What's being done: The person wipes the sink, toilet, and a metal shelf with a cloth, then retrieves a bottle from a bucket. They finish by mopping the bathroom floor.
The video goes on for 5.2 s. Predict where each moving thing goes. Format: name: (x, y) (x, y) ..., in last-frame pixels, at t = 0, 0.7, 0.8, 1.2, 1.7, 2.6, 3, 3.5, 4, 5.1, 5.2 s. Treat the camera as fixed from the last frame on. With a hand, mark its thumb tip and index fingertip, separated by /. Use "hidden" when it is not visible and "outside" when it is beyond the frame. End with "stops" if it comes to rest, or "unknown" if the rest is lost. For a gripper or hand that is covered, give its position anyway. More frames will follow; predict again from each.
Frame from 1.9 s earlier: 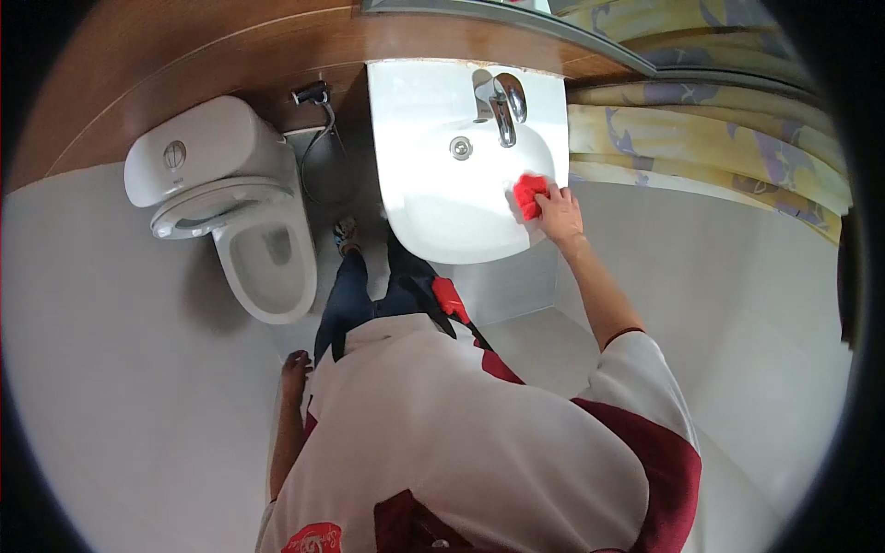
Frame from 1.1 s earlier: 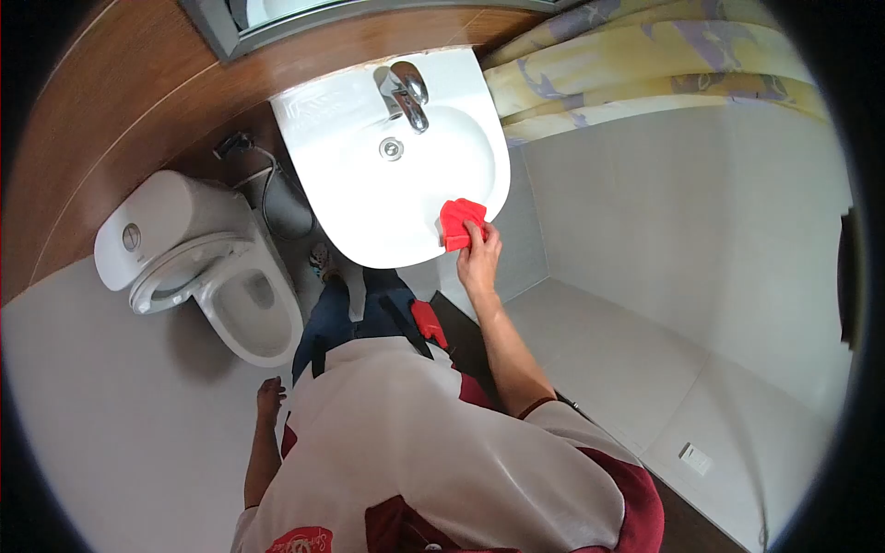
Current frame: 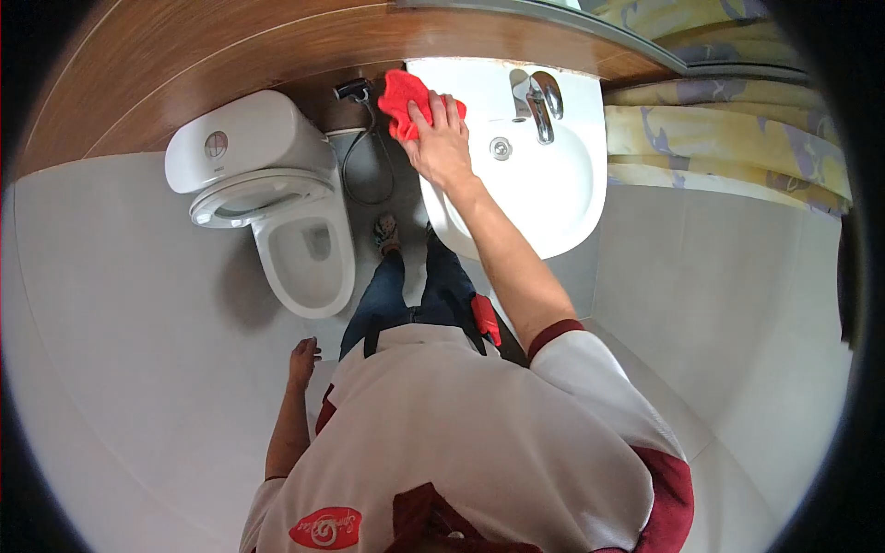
red cleaning cloth: (407, 102) (442, 72) (424, 98) (499, 264) (530, 113) (557, 157) (533, 67) (560, 97) (552, 134) (512, 71) (529, 93)
left hand: (313, 338)/(316, 340) (314, 348)/(318, 349) (320, 353)/(324, 356) (341, 337)/(346, 339) (340, 341)/(346, 344) (341, 325)/(347, 331) (333, 319)/(340, 325) (339, 328)/(345, 334) (341, 311)/(346, 317) (322, 318)/(331, 324) (323, 321)/(333, 328)
right hand: (406, 138)/(417, 106) (443, 100)/(447, 79) (430, 132)/(430, 109) (508, 281)/(504, 266) (538, 135)/(543, 109) (556, 164)/(558, 139) (542, 86)/(540, 71) (552, 104)/(547, 98) (546, 126)/(552, 117) (528, 82)/(534, 63) (539, 112)/(546, 87)

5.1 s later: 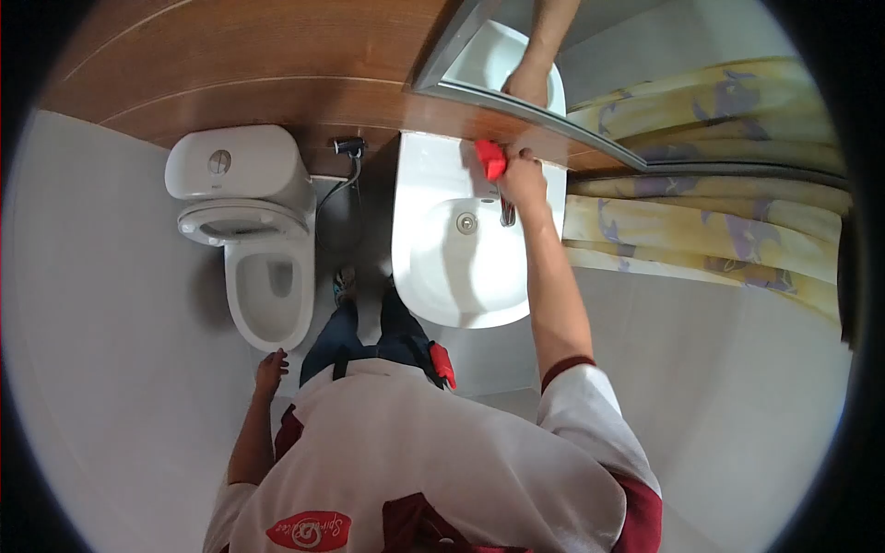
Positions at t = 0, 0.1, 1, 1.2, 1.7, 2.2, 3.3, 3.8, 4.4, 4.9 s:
red cleaning cloth: (491, 158) (501, 180) (431, 221) (468, 298) (413, 257) (421, 277) (539, 297) (539, 342) (745, 338) (759, 231)
left hand: (280, 350)/(287, 358) (281, 354)/(287, 362) (273, 381)/(278, 389) (281, 365)/(285, 372) (260, 370)/(264, 376) (253, 368)/(259, 373) (257, 333)/(253, 329) (440, 329)/(434, 335) (589, 317)/(580, 320) (619, 262)/(613, 265)
right hand: (502, 170)/(511, 153) (506, 199)/(517, 177) (425, 236)/(428, 230) (470, 290)/(464, 277) (418, 261)/(425, 241) (420, 292)/(425, 274) (520, 296)/(551, 290) (543, 343)/(548, 337) (736, 340)/(749, 338) (752, 241)/(753, 227)

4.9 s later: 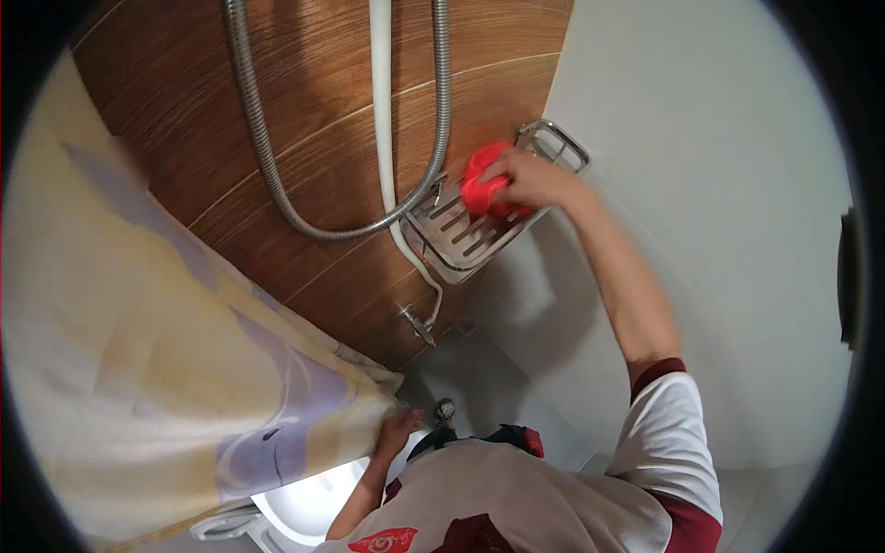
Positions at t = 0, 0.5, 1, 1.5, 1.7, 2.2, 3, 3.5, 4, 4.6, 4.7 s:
red cleaning cloth: (485, 180) (451, 214) (481, 208) (515, 184) (527, 179) (540, 202) (654, 161) (521, 222) (533, 184) (547, 177) (581, 186)
left hand: (414, 414)/(422, 414) (454, 355)/(462, 352) (446, 301)/(452, 289) (422, 320)/(436, 309) (434, 312)/(446, 303) (470, 330)/(481, 322) (425, 391)/(438, 386) (440, 386)/(452, 385) (449, 385)/(460, 383) (603, 235)/(598, 208) (573, 195)/(568, 174)
right hand: (490, 211)/(473, 191) (483, 221)/(464, 219) (496, 223)/(481, 218) (510, 187)/(512, 198) (523, 176)/(527, 187) (519, 191)/(519, 198) (623, 202)/(636, 183) (527, 265)/(525, 233) (525, 237)/(514, 199) (554, 257)/(551, 213) (578, 304)/(582, 257)

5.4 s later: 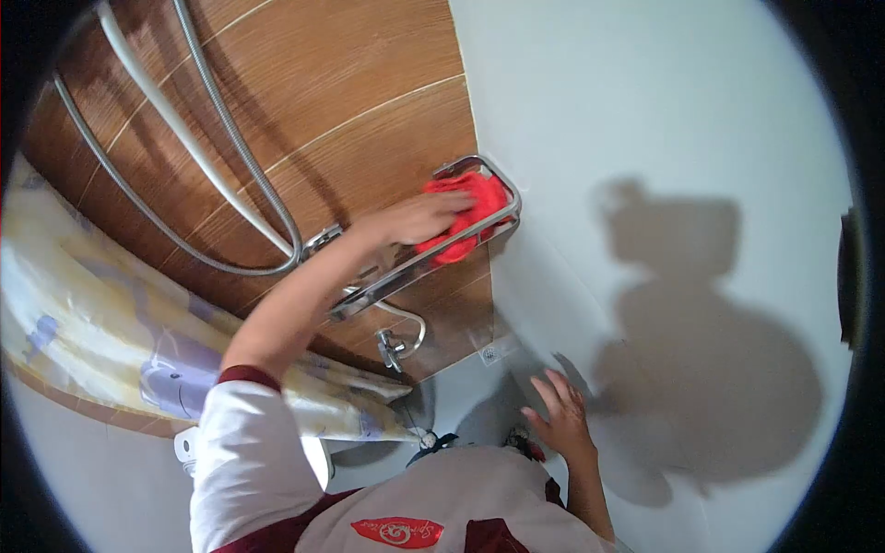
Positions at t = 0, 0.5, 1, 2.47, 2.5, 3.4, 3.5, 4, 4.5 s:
red cleaning cloth: (466, 213) (377, 275) (346, 298) (404, 361) (418, 377) (413, 263) (466, 233) (380, 270) (360, 286)
left hand: (449, 223)/(469, 213) (364, 280)/(354, 286) (340, 292)/(338, 284) (405, 392)/(390, 375) (411, 393)/(396, 375) (279, 342)/(283, 321) (284, 344)/(289, 324) (317, 362)/(322, 346) (325, 403)/(326, 390)
right hand: (530, 413)/(539, 381) (515, 409)/(519, 382) (388, 336)/(383, 298) (431, 386)/(442, 339) (432, 388)/(441, 340) (389, 281)/(394, 248) (420, 258)/(436, 228) (362, 284)/(367, 259) (346, 270)/(343, 240)

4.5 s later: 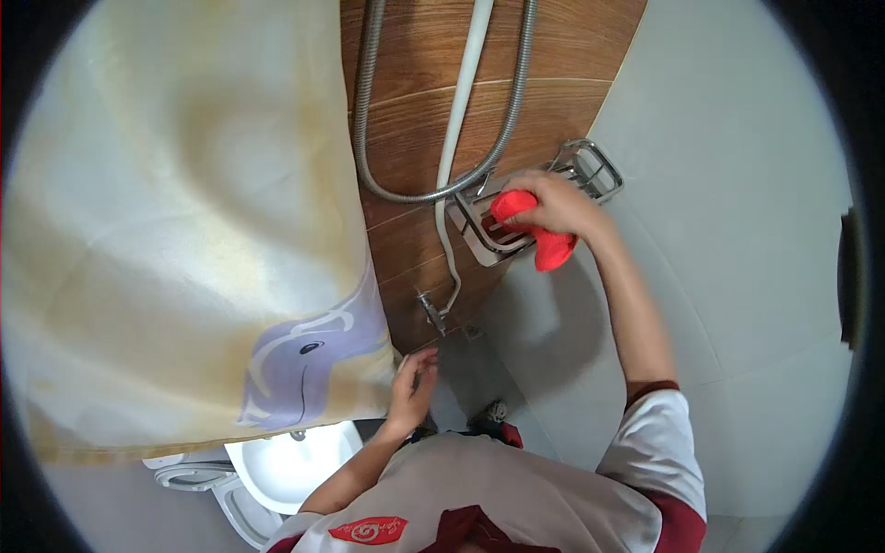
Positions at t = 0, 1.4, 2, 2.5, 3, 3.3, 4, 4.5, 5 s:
red cleaning cloth: (532, 228) (476, 218) (538, 190) (550, 176) (579, 173) (587, 183) (526, 248) (549, 272) (571, 224)
left hand: (433, 368)/(432, 352) (496, 373)/(504, 375) (467, 380)/(471, 383) (475, 378)/(476, 380) (436, 391)/(440, 393) (411, 399)/(418, 403) (444, 377)/(452, 385) (420, 396)/(426, 403) (425, 393)/(432, 402)
right hand: (518, 211)/(516, 181) (501, 222)/(481, 203) (541, 196)/(536, 187) (540, 190)/(546, 182) (585, 173)/(590, 171) (595, 164)/(598, 160) (537, 252)/(552, 234) (566, 250)/(568, 240) (568, 246)/(573, 229)

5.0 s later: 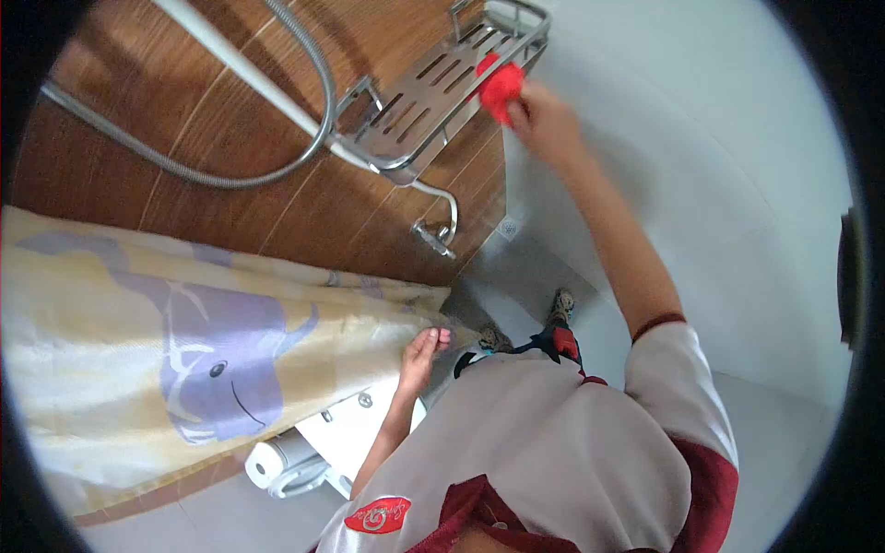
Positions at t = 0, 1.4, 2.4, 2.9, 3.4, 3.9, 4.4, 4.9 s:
red cleaning cloth: (499, 88) (444, 251) (491, 317) (527, 376) (519, 494) (354, 430) (368, 500) hidden
left hand: (434, 331)/(448, 336) (494, 432)/(506, 430) (490, 345)/(479, 335) (566, 482)/(563, 479) outside outside outside (554, 550)/(556, 544)
right hand: (508, 115)/(507, 93) (450, 236)/(446, 235) (497, 307)/(479, 316) (518, 365)/(505, 359) (510, 485)/(496, 475) (364, 426)/(343, 410) (375, 514)/(362, 515) outside

